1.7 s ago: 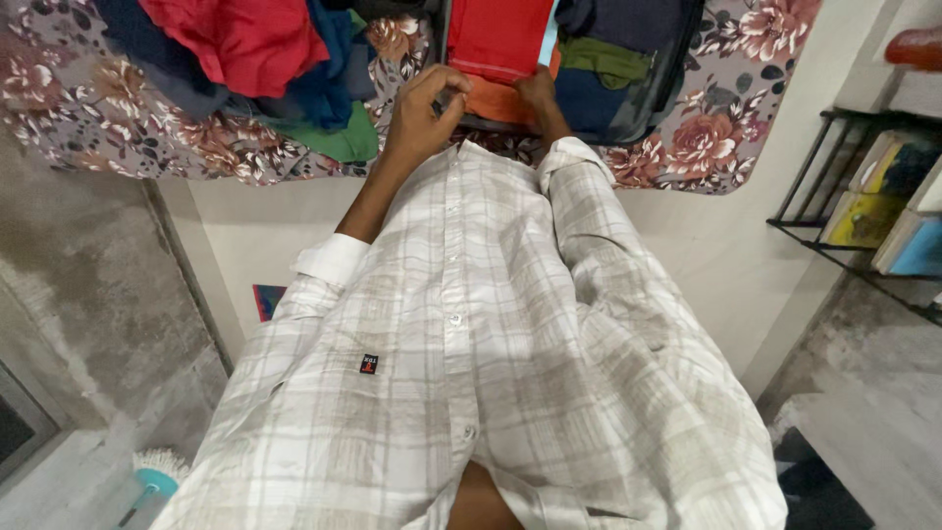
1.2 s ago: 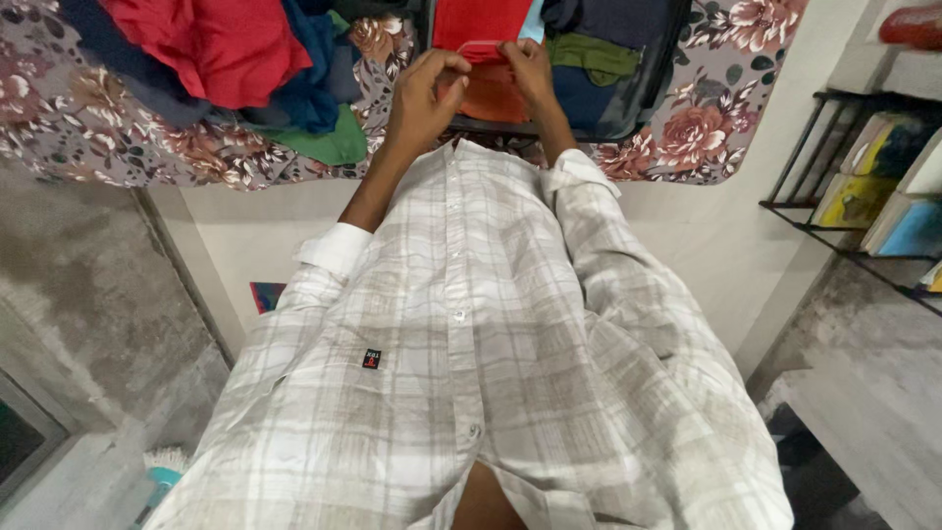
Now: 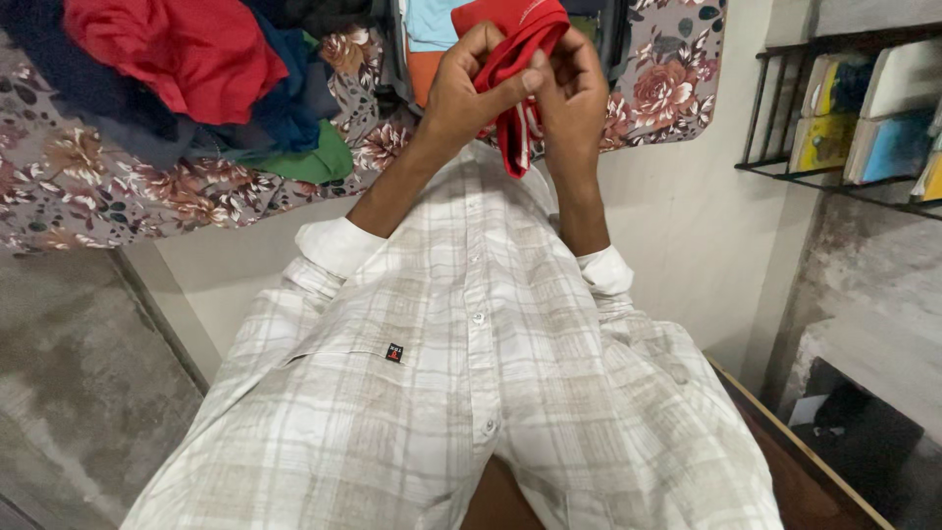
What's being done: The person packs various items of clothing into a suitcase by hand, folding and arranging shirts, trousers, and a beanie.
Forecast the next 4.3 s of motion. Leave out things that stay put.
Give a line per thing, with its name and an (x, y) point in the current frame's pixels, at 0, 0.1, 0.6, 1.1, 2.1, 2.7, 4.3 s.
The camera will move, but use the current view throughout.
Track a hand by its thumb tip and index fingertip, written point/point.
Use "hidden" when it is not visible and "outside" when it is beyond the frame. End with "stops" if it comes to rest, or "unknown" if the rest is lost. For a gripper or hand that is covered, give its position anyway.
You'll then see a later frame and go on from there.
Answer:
red buttoned shirt: (512, 52) (507, 47) (502, 31) (480, 13) outside outside hidden
left hand: (530, 76)/(506, 71) (521, 65)/(504, 70) outside/(413, 10) outside/(365, 20) outside (508, 62)/(525, 2) outside
right hand: (538, 58)/(544, 35) (535, 63)/(548, 32) (598, 16)/outside outside outside outside (291, 31)/(270, 1)

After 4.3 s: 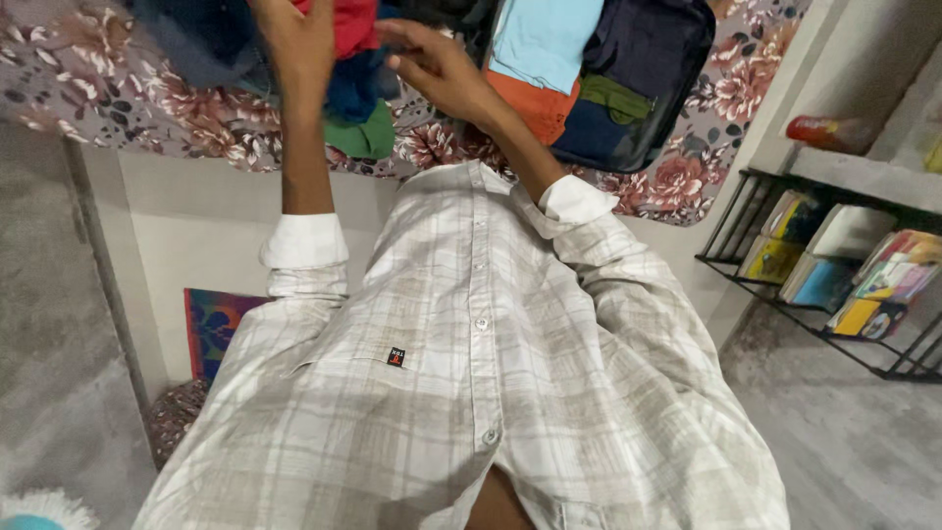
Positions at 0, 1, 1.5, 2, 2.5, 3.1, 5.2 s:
dark navy garment: (648, 44) (648, 44) outside (595, 40) (620, 76) (614, 45) hidden
left hand: outside (604, 63)/(603, 55) (599, 66)/(598, 61) (583, 54)/(577, 27) (571, 62)/(564, 49) outside outside/(431, 0)
right hand: (395, 64)/(382, 28) (592, 6)/outside outside (633, 73)/(635, 70) (687, 86)/(685, 90) (839, 100)/(818, 101) (447, 51)/(449, 17)

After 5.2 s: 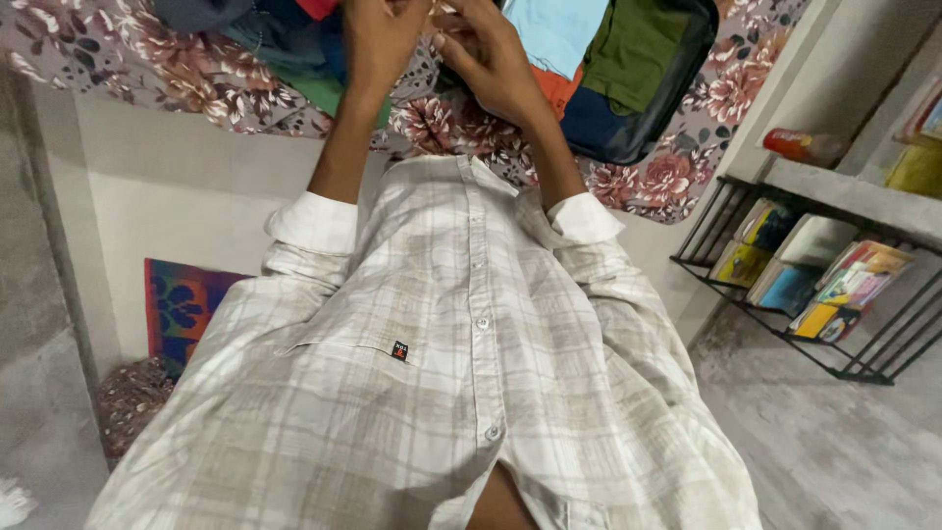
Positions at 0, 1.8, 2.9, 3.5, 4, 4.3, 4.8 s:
light blue T-shirt: (556, 32) hidden (621, 122) (641, 127) (619, 97) (607, 107) (725, 137)
left hand: outside (552, 75)/(555, 67) (597, 108)/(598, 98) (654, 110)/(654, 104) (666, 109)/(669, 105) (664, 124)/(654, 123) (574, 64)/(535, 91)

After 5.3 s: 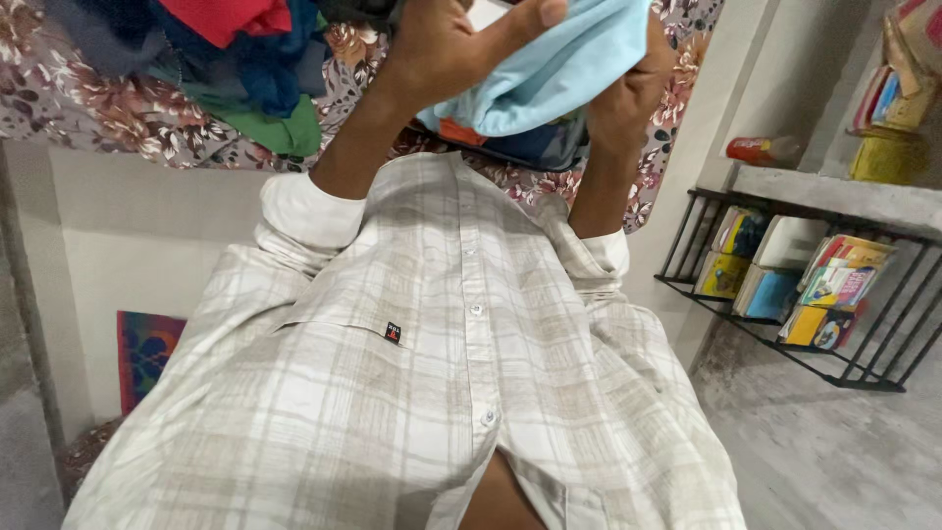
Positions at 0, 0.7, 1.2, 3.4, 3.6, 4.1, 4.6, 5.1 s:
light blue T-shirt: (552, 71) (580, 45) hidden hidden hidden hidden hidden hidden
orange shirt: (459, 132) (459, 132) (459, 132) (459, 132) (459, 132) (463, 30) outside outside
left hand: (540, 26)/(545, 3) (436, 42)/(438, 15) unknown
right hand: (592, 50)/(588, 28) (694, 39)/(699, 0) (522, 87)/(541, 51) (408, 2)/outside (440, 21)/(440, 21) unknown

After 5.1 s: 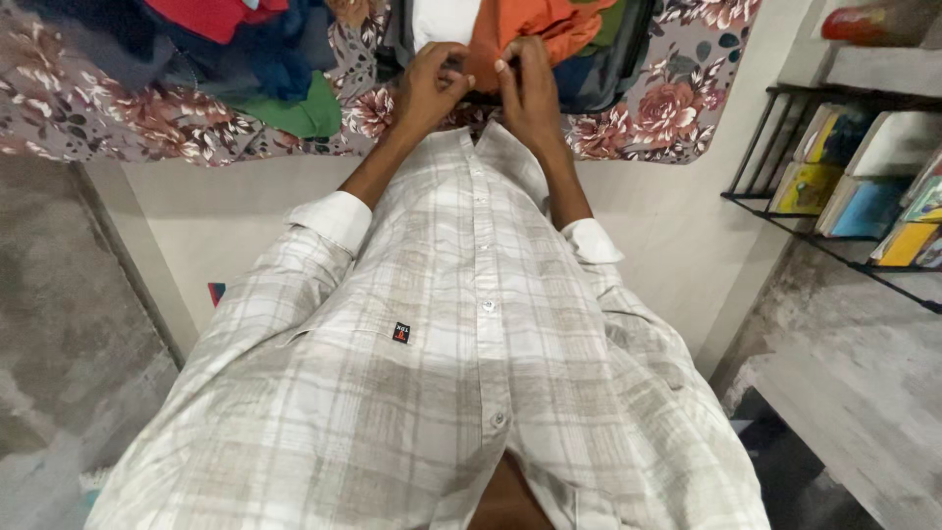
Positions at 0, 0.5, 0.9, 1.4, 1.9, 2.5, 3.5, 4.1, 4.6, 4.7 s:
orange shirt: (537, 29) (513, 39) (441, 113) (473, 1) (429, 48) (653, 24) (673, 62) (608, 27) (559, 41) (553, 36)
left hand: (468, 77)/(465, 52) (481, 46)/(474, 5) (488, 85)/(478, 76) (426, 48)/(410, 44) (385, 30)/(374, 31) (565, 189)/(558, 178) (598, 35)/(596, 21) outside (546, 17)/outside (552, 51)/outside
right hand: (500, 63)/(506, 59) (497, 138)/(501, 129) (477, 165)/(479, 152) (516, 87)/(532, 68) (534, 41)/(530, 25) (834, 94)/(880, 83) (876, 102)/(902, 94) (805, 63)/(825, 41) outside outside

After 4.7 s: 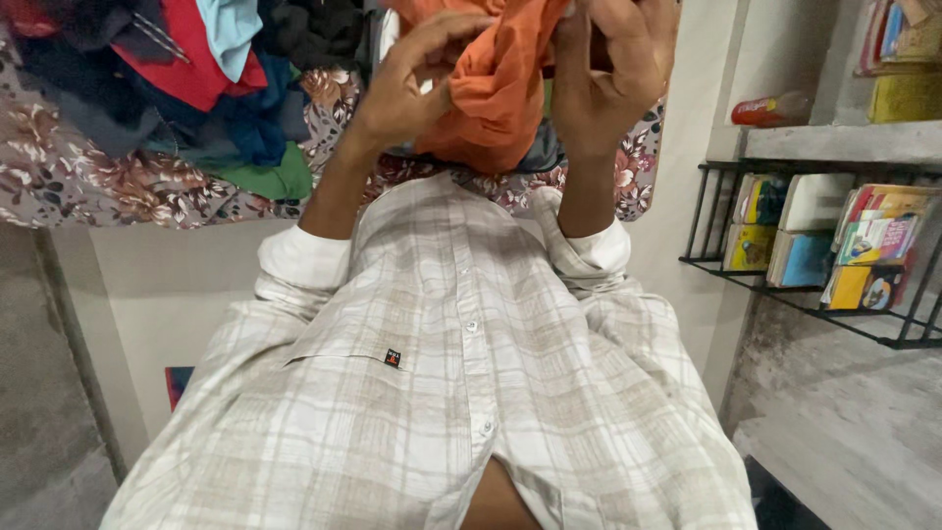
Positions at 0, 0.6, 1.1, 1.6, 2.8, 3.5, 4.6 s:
orange shirt: (493, 81) (464, 60) (541, 76) (528, 127) hidden (362, 45) (362, 45)
olive green garment: (477, 57) (477, 57) (477, 57) (477, 57) (477, 57) (477, 57) outside
left hand: (472, 67)/(483, 24) (385, 30)/(385, 26) (459, 95)/(463, 59) (434, 155)/(462, 146) unknown
right hand: (581, 1)/outside (602, 41)/(627, 2) (480, 94)/(488, 71) (500, 82)/(506, 61) outside (474, 85)/(475, 78) (604, 5)/(606, 7)

